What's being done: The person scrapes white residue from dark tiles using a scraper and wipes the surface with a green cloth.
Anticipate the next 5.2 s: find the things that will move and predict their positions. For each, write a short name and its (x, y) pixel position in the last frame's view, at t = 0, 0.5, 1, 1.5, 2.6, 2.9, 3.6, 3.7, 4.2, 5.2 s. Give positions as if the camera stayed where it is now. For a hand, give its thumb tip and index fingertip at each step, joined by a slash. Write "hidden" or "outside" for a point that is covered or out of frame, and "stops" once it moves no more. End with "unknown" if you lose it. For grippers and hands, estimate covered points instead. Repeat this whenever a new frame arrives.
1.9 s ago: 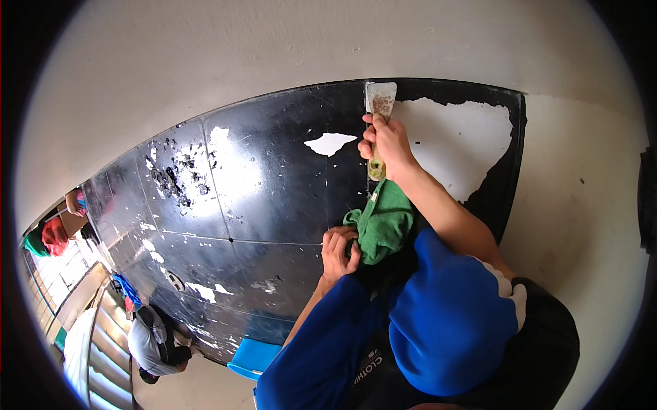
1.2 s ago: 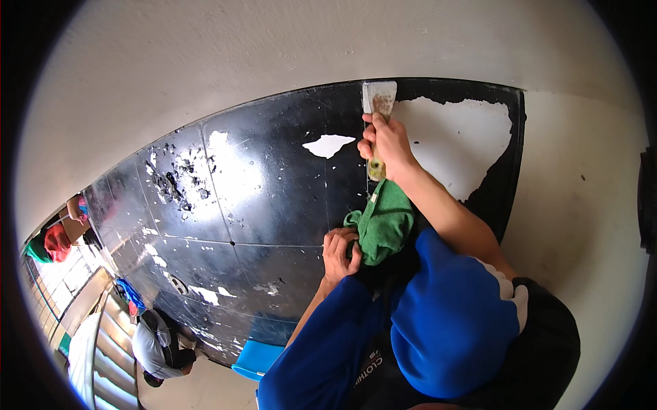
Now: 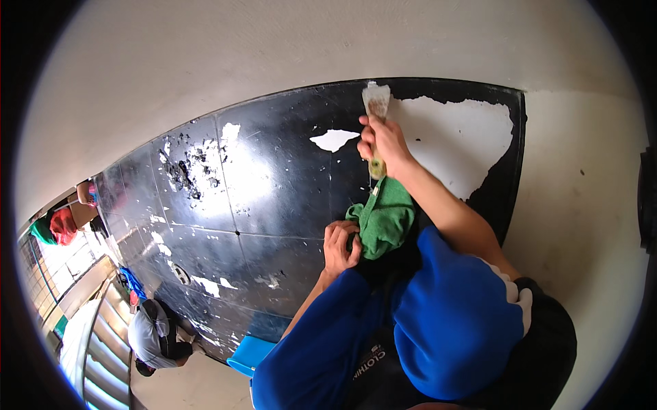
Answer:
metal scraper with yellowish handle: (377, 131) (452, 152) (455, 150) (434, 161) (437, 159) (438, 159) (419, 147) (417, 144) (415, 139) (414, 139)
green cloth: (384, 218) (383, 184) (335, 121) (322, 127) (342, 169) (264, 159) (391, 202) (389, 206) stops
left hand: (358, 237)/(357, 228) (400, 203)/(411, 178) (344, 108)/(337, 86) (333, 127)/(330, 106) (344, 178)/(348, 155) (263, 153)/(259, 138) (411, 227)/(412, 208) (405, 206)/(403, 188) (395, 147)/(400, 110) (396, 141)/(398, 106)
right hand: (372, 116)/(362, 123) (441, 145)/(436, 144) (445, 144)/(439, 141) (422, 160)/(419, 155) unknown

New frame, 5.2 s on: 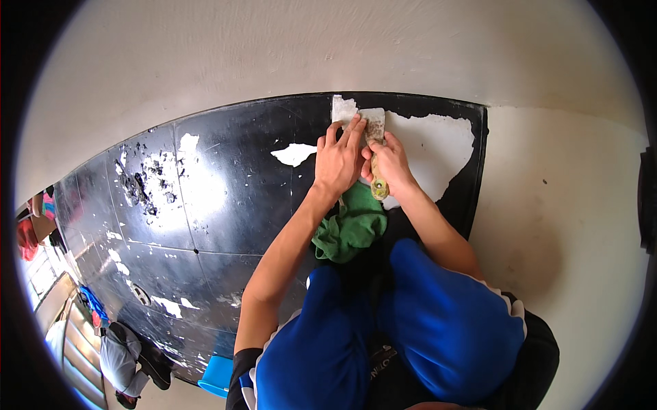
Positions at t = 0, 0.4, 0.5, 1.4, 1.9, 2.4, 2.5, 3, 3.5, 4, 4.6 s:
metal scraper with yellowish handle: (376, 153) (373, 150) (374, 152) (372, 144) (374, 141) (364, 143) (360, 140) (360, 139) (358, 140) (364, 178) (340, 158)
left hand: (357, 155)/(361, 120) (355, 152)/(359, 118) (355, 152)/(359, 118) (356, 146)/(358, 111) (356, 137)/(358, 111) (348, 143)/(348, 110) (345, 142)/(344, 107) (347, 141)/(346, 108) (343, 143)/(345, 107) (329, 178)/(329, 159) (357, 190)/(327, 174)
right hand: (370, 138)/(369, 137) (367, 138)/(368, 137) (367, 138)/(368, 136) (368, 131)/(367, 130) (368, 128)/(367, 125) (356, 129)/(355, 128) (353, 127)/(352, 127) (355, 126)/(351, 124) (353, 127)/(350, 128) (360, 183)/(351, 166) (338, 161)/(327, 162)

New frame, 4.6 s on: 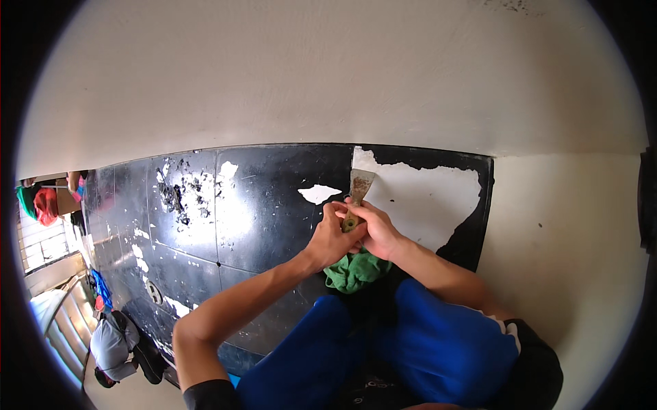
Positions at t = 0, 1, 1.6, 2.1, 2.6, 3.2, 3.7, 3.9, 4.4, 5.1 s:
metal scraper with yellowish handle: (356, 200) (361, 183) (364, 184) stops
left hand: (366, 227)/(345, 213) (353, 195)/(354, 205) (357, 198)/(359, 196) (356, 201)/(361, 191) (359, 200)/(361, 188) (356, 202)/(361, 187) (357, 195)/(358, 195) (357, 199)/(360, 190) (356, 201)/(360, 187) (355, 204)/(359, 184)
right hand: (354, 202)/(345, 203) (361, 176)/(354, 180) stops

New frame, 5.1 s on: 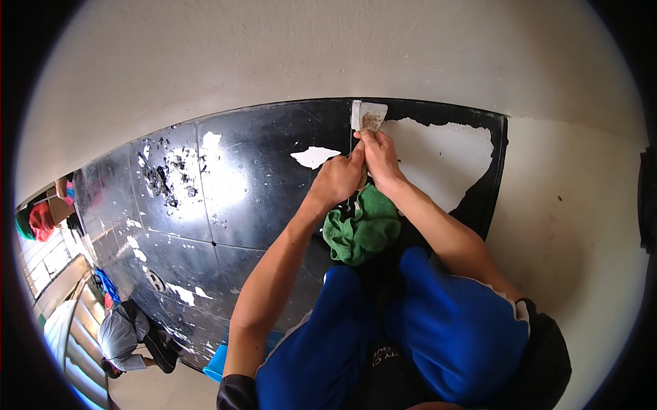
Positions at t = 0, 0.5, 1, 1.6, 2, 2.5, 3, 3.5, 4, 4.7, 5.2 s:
metal scraper with yellowish handle: (368, 140) (366, 139) (367, 138) (366, 139) (369, 143) (374, 160) (373, 169) (374, 204) (414, 180) (423, 169) (422, 173)
green cloth: (362, 225) (362, 225) (362, 225) (362, 225) (362, 225) (362, 225) (362, 225) (362, 225) (362, 225) (357, 148) (298, 145)
left hand: (355, 167)/(357, 144) (358, 164)/(358, 146) (359, 163)/(358, 144) (355, 165)/(357, 143) (358, 170)/(360, 149) (371, 181)/(364, 203) (372, 189)/(368, 212) (346, 155)/(344, 164) (379, 218)/(365, 209) (387, 155)/(396, 132) (318, 138)/(312, 114)
right hand: (363, 131)/(355, 135) (362, 130)/(355, 134) (363, 130)/(355, 133) (362, 128)/(354, 134) (365, 134)/(358, 139) (376, 150)/(364, 156) (377, 161)/(365, 167) (371, 203)/(364, 205) (412, 178)/(405, 181) (422, 164)/(415, 168) (421, 168)/(414, 172)

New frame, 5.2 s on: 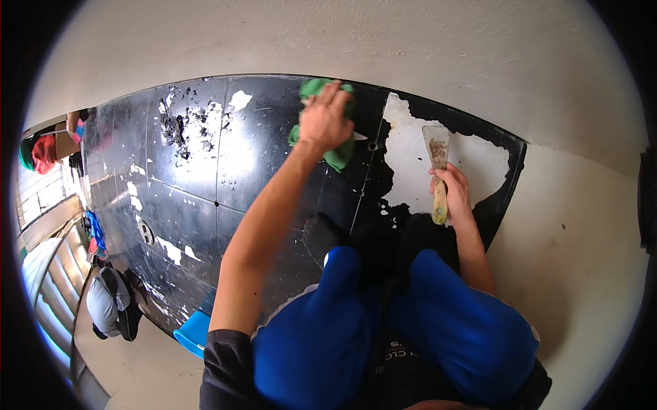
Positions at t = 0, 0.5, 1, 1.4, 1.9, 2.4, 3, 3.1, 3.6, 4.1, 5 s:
metal scraper with yellowish handle: (439, 174) (434, 172) (414, 165) (402, 171) (392, 149) (394, 151) (396, 143) (397, 142) (398, 139) stops
green cloth: (324, 123) (304, 152) (344, 210) stops
left hand: (346, 120)/(345, 97) (310, 150)/(314, 136) (366, 201)/(368, 185) (390, 200)/(391, 171) (384, 168)/(375, 170) (396, 165)/(393, 182) (403, 161)/(385, 185) (403, 160)/(387, 180) (396, 159)/(393, 171) (404, 161)/(398, 174) (406, 159)/(398, 175)
right hand: (440, 169)/(432, 172) (434, 166)/(425, 169) (410, 170)/(406, 161) (402, 177)/(396, 168) (391, 154)/(385, 151) (397, 149)/(384, 156) (400, 121)/(398, 126) (399, 119)/(399, 124) (402, 116)/(399, 120) stops

